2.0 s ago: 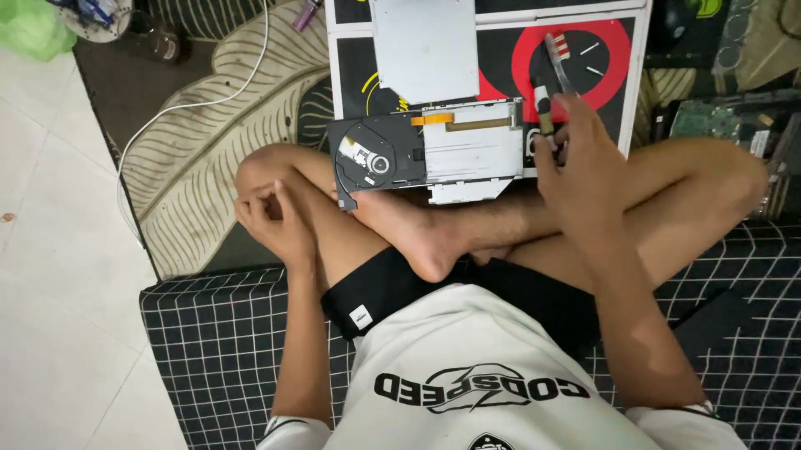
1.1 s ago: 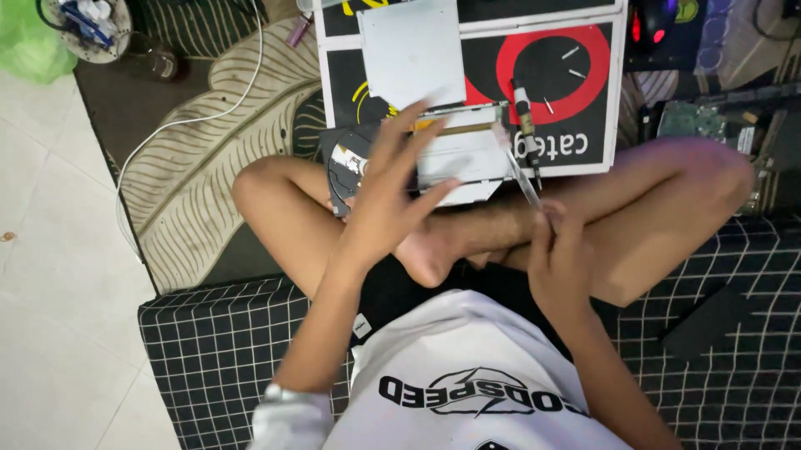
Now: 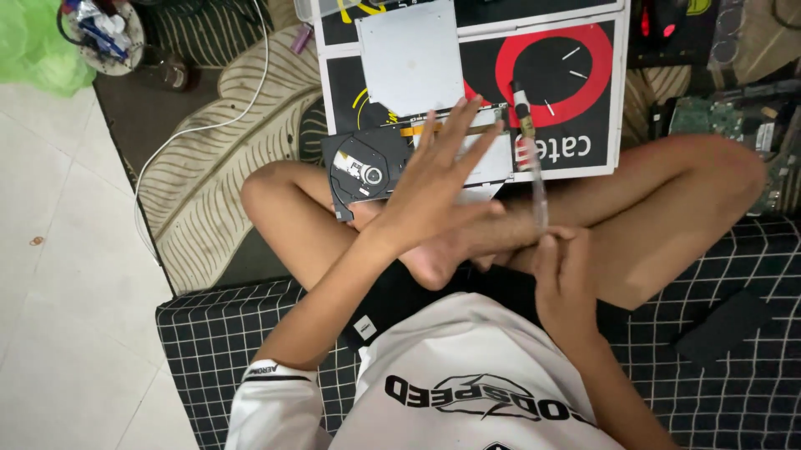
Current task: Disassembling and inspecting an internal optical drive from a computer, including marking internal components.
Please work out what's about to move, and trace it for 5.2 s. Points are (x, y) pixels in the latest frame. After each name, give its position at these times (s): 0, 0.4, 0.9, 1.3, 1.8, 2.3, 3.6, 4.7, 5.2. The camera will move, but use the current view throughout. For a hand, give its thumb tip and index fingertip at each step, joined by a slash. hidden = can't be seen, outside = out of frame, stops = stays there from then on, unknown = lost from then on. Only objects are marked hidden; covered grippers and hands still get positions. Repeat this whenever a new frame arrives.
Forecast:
slim optical drive with black tray: (417, 157) (420, 149) (417, 204) (383, 226) (380, 221) (376, 216) (414, 146) (410, 160) (413, 162)
toothbrush with red and white bristles: (538, 194) (542, 176) (516, 205) (477, 214) (484, 227) (482, 183) (516, 185) (514, 157) (515, 160)
left hand: (502, 208)/(502, 121) (483, 194)/(513, 107) (458, 267)/(423, 128) (434, 289)/(384, 154) (426, 278)/(377, 150) (425, 290)/(396, 138) (406, 214)/(420, 102) (396, 217)/(409, 108) (403, 221)/(411, 114)
right hand: (557, 238)/(549, 233) (562, 218)/(548, 204) (534, 263)/(539, 225) (511, 270)/(510, 234) (518, 277)/(512, 245) (514, 239)/(512, 205) (548, 221)/(524, 181) (550, 176)/(530, 155) (545, 181)/(525, 158)

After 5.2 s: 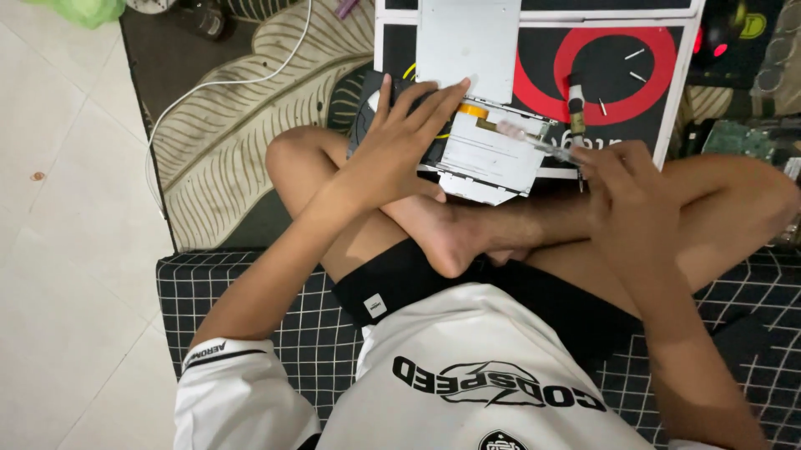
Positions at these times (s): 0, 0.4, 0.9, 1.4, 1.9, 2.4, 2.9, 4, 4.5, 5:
slim optical drive with black tray: (453, 140) (448, 137) (446, 167) (457, 176) (483, 184) (494, 181) (481, 197) (488, 246) (482, 211) (477, 205)
toothbrush with red and white bristles: (557, 151) (615, 108) stops
left hand: (430, 201)/(463, 88) (363, 145)/(355, 116) (356, 193)/(353, 169) (367, 209)/(363, 181) (428, 227)/(425, 184) (417, 209)/(428, 179) (418, 215)/(432, 182) (360, 199)/(462, 193) (385, 184)/(456, 151) (380, 187)/(445, 146)
right hand: (590, 176)/(574, 150) (628, 144)/(635, 126) (520, 210)/(542, 181) (521, 221)/(543, 184) (514, 228)/(545, 186) (535, 226)/(564, 179) (532, 235)/(557, 175) (559, 227)/(552, 180) (522, 293)/(515, 256) (509, 273)/(502, 262)

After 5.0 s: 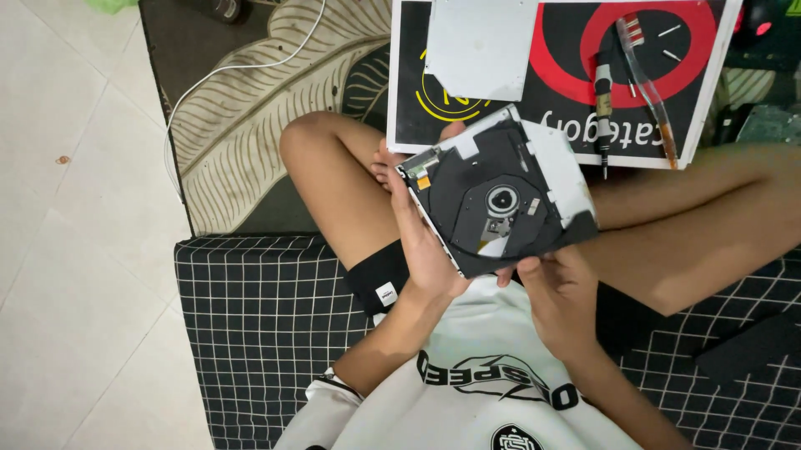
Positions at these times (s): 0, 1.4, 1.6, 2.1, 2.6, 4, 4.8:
slim optical drive with black tray: (493, 191) (484, 181) (489, 179) (485, 186) (474, 194) (463, 183) (477, 177)
left hand: (392, 173)/(460, 128) (378, 161)/(440, 126) (505, 224)/(499, 164) (506, 250)/(476, 149) (480, 264)/(444, 153) (485, 240)/(433, 128) (514, 234)/(474, 153)
right hand: (524, 261)/(517, 250) (511, 233)/(505, 224) (526, 234)/(509, 228) (597, 243)/(570, 221) (604, 237)/(586, 240) (567, 212)/(562, 193) (551, 198)/(543, 204)

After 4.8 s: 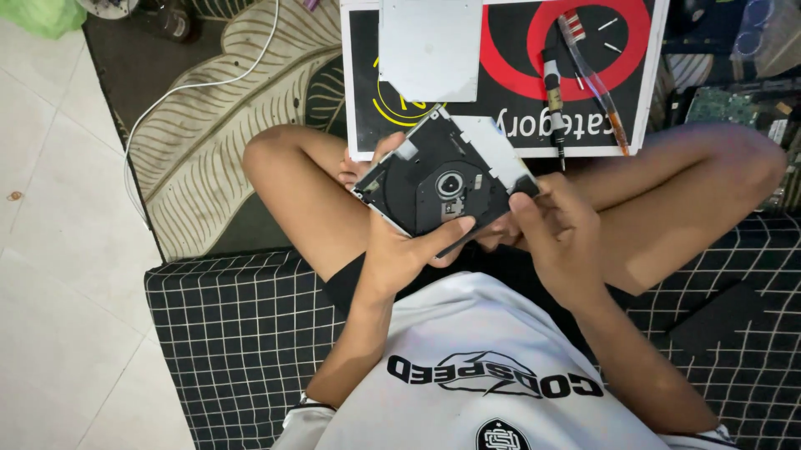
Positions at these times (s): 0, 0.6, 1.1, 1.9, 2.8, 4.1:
slim optical drive with black tray: (444, 181) (450, 190) (444, 190) (457, 192) (455, 203) (457, 200)
left hand: (484, 234)/(438, 158) (463, 234)/(418, 142) (377, 170)/(417, 146) (376, 201)/(445, 174) (353, 209)/(394, 152) (349, 184)/(397, 151)
right hand: (518, 196)/(511, 203) (521, 201)/(515, 184) (489, 231)/(502, 176) (496, 229)/(492, 191) (496, 253)/(491, 221) (478, 248)/(479, 202)

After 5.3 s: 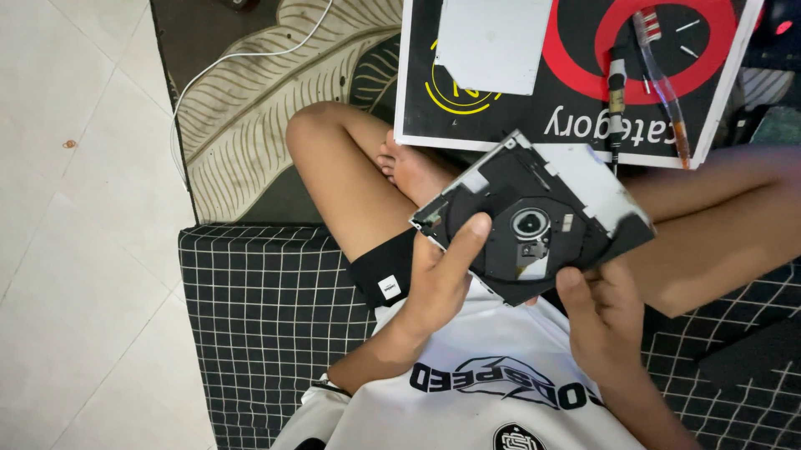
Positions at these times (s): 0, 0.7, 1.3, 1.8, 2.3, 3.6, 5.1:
slim optical drive with black tray: (531, 216) (508, 212) (519, 208) (520, 206) (513, 206) (511, 212) (501, 191)
left hand: (480, 226)/(495, 216) (469, 210)/(466, 202) (499, 234)/(486, 194) (499, 225)/(484, 182) (487, 217)/(473, 176) (488, 201)/(485, 162) (474, 197)/(464, 157)
right hand: (569, 280)/(567, 251) (552, 273)/(552, 244) (569, 264)/(576, 212) (577, 262)/(588, 212) (559, 269)/(572, 230) (590, 213)/(563, 246) (543, 274)/(555, 223)

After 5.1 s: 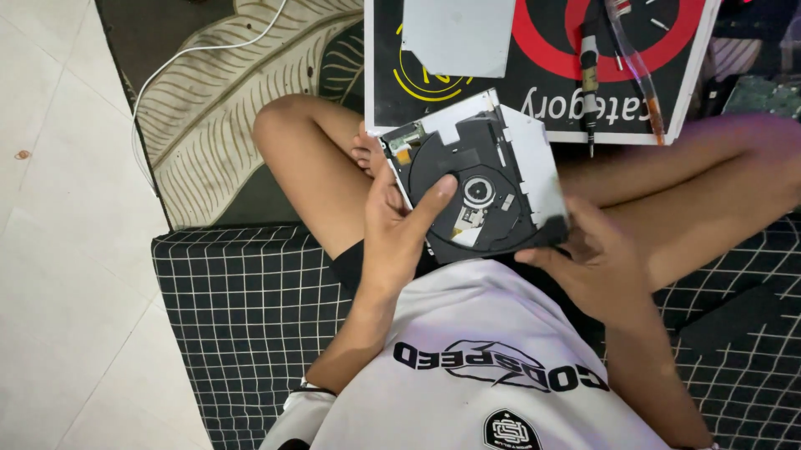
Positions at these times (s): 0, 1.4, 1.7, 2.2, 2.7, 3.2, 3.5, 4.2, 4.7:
slim optical drive with black tray: (474, 179) (493, 171) (502, 179) (514, 180) (528, 178) (528, 185) (527, 180) (513, 174) (508, 174)
left hand: (446, 187)/(433, 146) (397, 201)/(414, 173) (399, 176)/(425, 141) (406, 192)/(433, 148) (465, 224)/(443, 161) (495, 228)/(450, 154) (487, 217)/(444, 147) (416, 191)/(416, 127) (424, 183)/(408, 128)
right hand: (523, 259)/(531, 207) (560, 233)/(563, 191) (534, 249)/(556, 194) (547, 250)/(573, 192) (560, 236)/(564, 216) (553, 247)/(537, 219) (554, 241)/(542, 229) (563, 238)/(553, 196) (568, 240)/(553, 202)

